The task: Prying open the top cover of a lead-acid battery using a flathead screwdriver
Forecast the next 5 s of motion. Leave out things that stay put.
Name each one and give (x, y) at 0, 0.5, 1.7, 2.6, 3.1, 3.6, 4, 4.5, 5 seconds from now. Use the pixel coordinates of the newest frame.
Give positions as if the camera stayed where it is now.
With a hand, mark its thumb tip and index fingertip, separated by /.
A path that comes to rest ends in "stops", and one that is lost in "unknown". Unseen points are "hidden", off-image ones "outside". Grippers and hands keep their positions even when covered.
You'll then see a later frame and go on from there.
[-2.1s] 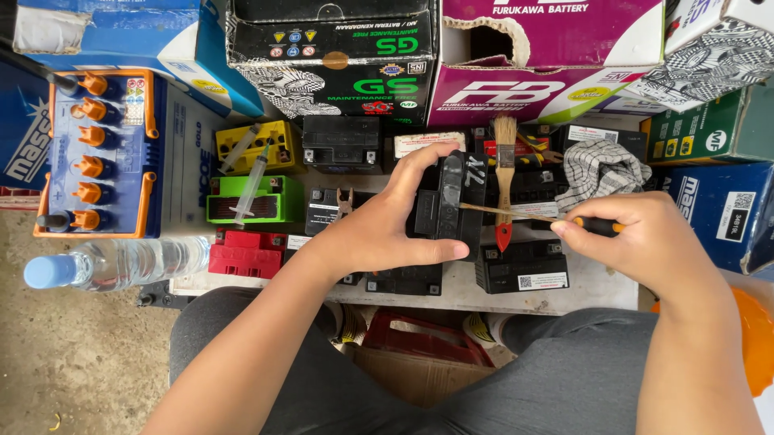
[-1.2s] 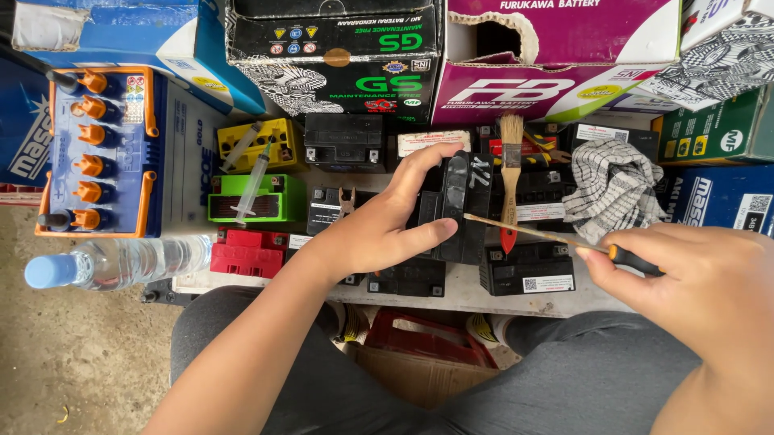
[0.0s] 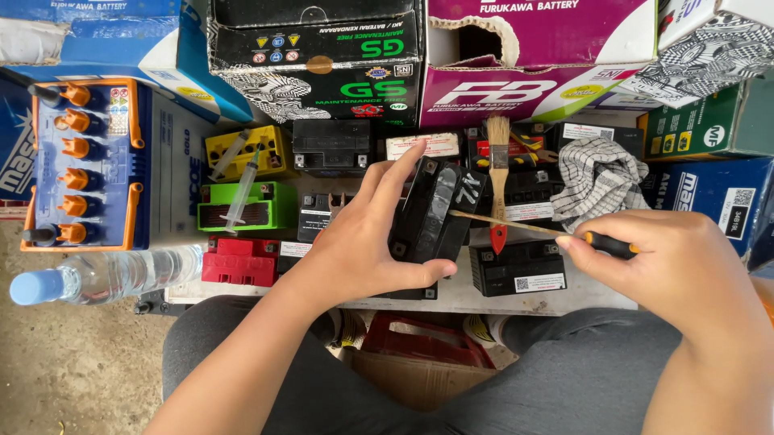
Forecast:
flathead screwdriver with black and orange handle: (562, 234) (562, 233) (522, 276) (530, 255) (531, 254) (525, 247) (523, 247) (536, 247) (542, 263)
black battery cell cover strip: (437, 211) (441, 205) (440, 198) stops
left hand: (451, 270)/(423, 142) (447, 276)/(440, 164) (442, 264)/(435, 181) (453, 255)/(448, 176) (455, 254)/(450, 177) (455, 254)/(452, 179) (456, 255)/(452, 180) (460, 265)/(449, 179) (460, 271)/(440, 174)
right hand: (575, 245)/(582, 244) (573, 242)/(583, 243) (527, 298)/(547, 318) (526, 271)/(542, 277) (520, 266)/(557, 294) (515, 266)/(519, 287) (506, 265)/(512, 289) (547, 255)/(532, 279) (544, 278)/(588, 316)

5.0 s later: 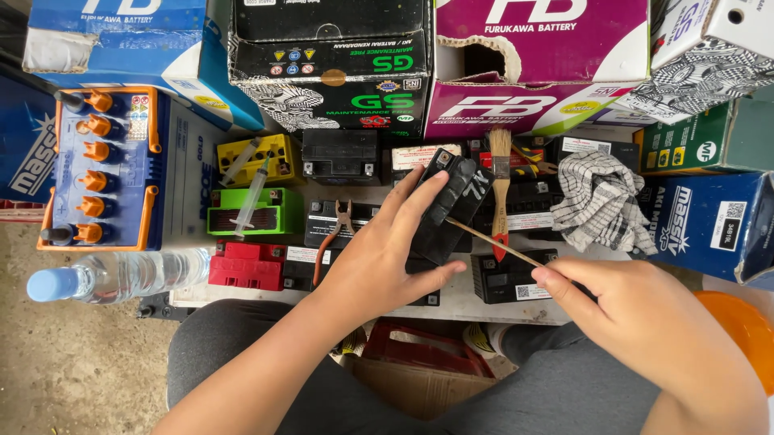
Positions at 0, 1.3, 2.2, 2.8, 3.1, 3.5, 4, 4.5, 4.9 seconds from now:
flathead screwdriver with black and orange handle: (539, 265) (505, 241) (494, 237) (491, 233) (493, 234) (509, 247) (539, 262) (532, 268) (527, 257)
left hand: (461, 270)/(442, 176) (457, 260)/(445, 187) (450, 256)/(457, 188) (454, 258)/(452, 190) stops
right hand: (541, 279)/(584, 316) (507, 253)/(504, 248) (497, 235)/(474, 176) (491, 235)/(454, 170) (493, 236)/(455, 166) (498, 256)/(487, 200) (556, 286)/(533, 246) (545, 288)/(526, 253) (534, 271)/(516, 248)

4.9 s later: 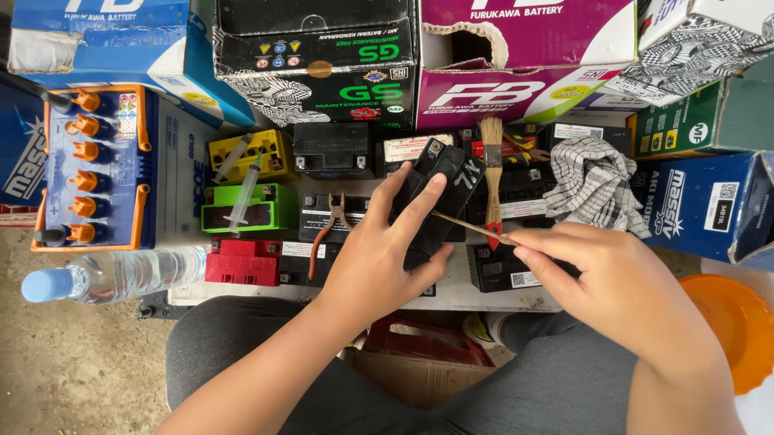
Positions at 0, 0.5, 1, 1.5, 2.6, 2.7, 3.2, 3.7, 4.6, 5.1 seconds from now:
flathead screwdriver with black and orange handle: (519, 244) (518, 243) (518, 241) (516, 242) (517, 243) (517, 244) (516, 242) (523, 251) (512, 258) (514, 251)
right hand: (526, 258)/(508, 236) (521, 252)/(501, 236) (521, 250)/(501, 240) (519, 249)/(498, 246) (514, 251)/(495, 237) (513, 251)/(494, 238) (508, 249)/(490, 240) (539, 269)/(520, 251) (519, 272)/(503, 253) (519, 262)/(499, 251)

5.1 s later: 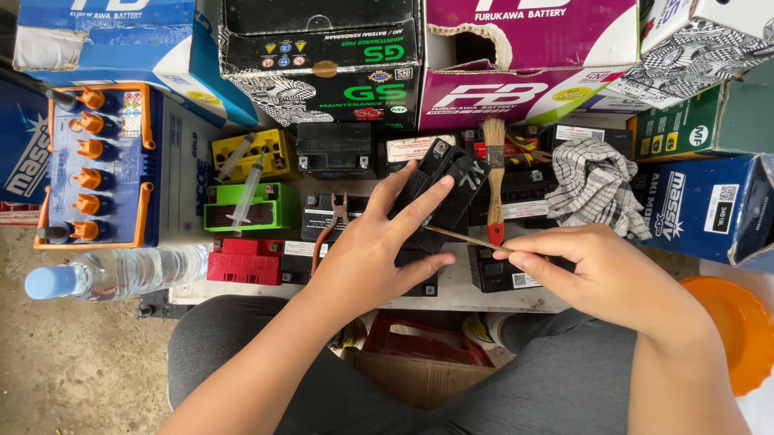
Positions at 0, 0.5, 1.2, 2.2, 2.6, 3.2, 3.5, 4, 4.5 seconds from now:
flathead screwdriver with black and orange handle: (514, 251) (513, 251) (510, 248) (506, 259) (507, 250) (508, 249) (507, 248) (499, 244) (516, 240)
left hand: (450, 261)/(447, 184) (414, 214)/(411, 153) (422, 207)/(418, 161) (423, 206)/(419, 159) (423, 207)/(418, 160) (423, 205)/(419, 160) (424, 204)/(419, 160) (418, 200)/(420, 162) (418, 202)/(417, 161)
right hand: (519, 262)/(499, 251) (516, 262)/(498, 251) (514, 258)/(497, 251) (509, 271)/(498, 257) (509, 261)/(492, 252) (510, 257)/(491, 249) (509, 256)/(490, 249) (496, 251)/(480, 251) (517, 253)/(503, 251)

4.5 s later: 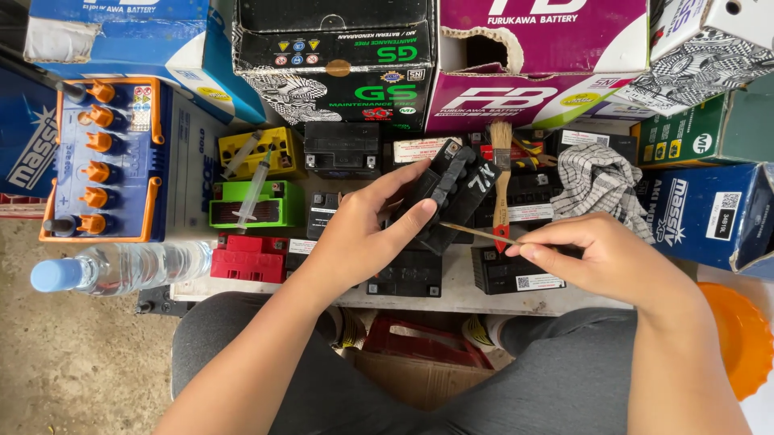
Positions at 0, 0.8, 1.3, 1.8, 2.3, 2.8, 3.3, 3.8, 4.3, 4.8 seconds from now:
flathead screwdriver with black and orange handle: (522, 244) (514, 180) (519, 185) (581, 176) (545, 196) (538, 197) (534, 195) (534, 193) (535, 194) (539, 181)
black battery cell cover strip: (445, 185) (446, 194) (445, 204) (445, 203) (448, 197) (431, 191) (389, 146) (353, 151) stops
left hand: (429, 204)/(427, 164) (459, 266)/(427, 157) (438, 265)/(435, 164) (448, 244)/(440, 167) (441, 222)/(447, 185) (425, 204)/(434, 175) (366, 157)/(367, 134) (344, 158)/(355, 142) (346, 157)/(354, 143) (380, 149)/(389, 128)
right hand: (524, 257)/(509, 255) (494, 189)/(486, 164) (497, 208)/(493, 180) (575, 187)/(551, 189) (532, 204)/(537, 179) (522, 201)/(534, 171) (522, 195)/(535, 168) (523, 188)/(530, 162) (518, 189)/(518, 164) (517, 192)/(519, 165)

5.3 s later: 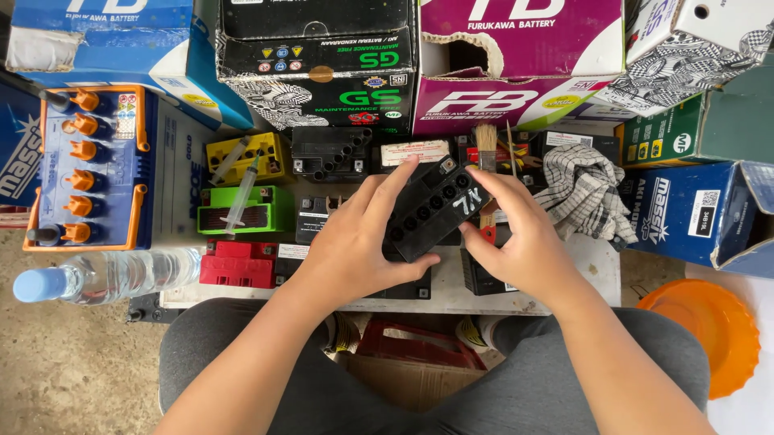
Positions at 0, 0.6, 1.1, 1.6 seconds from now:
left hand: (434, 263)/(413, 161) (410, 258)/(417, 154) stops
right hand: (466, 225)/(468, 170) (445, 242)/(460, 164) (436, 244)/(466, 173) (437, 246)/(465, 175)

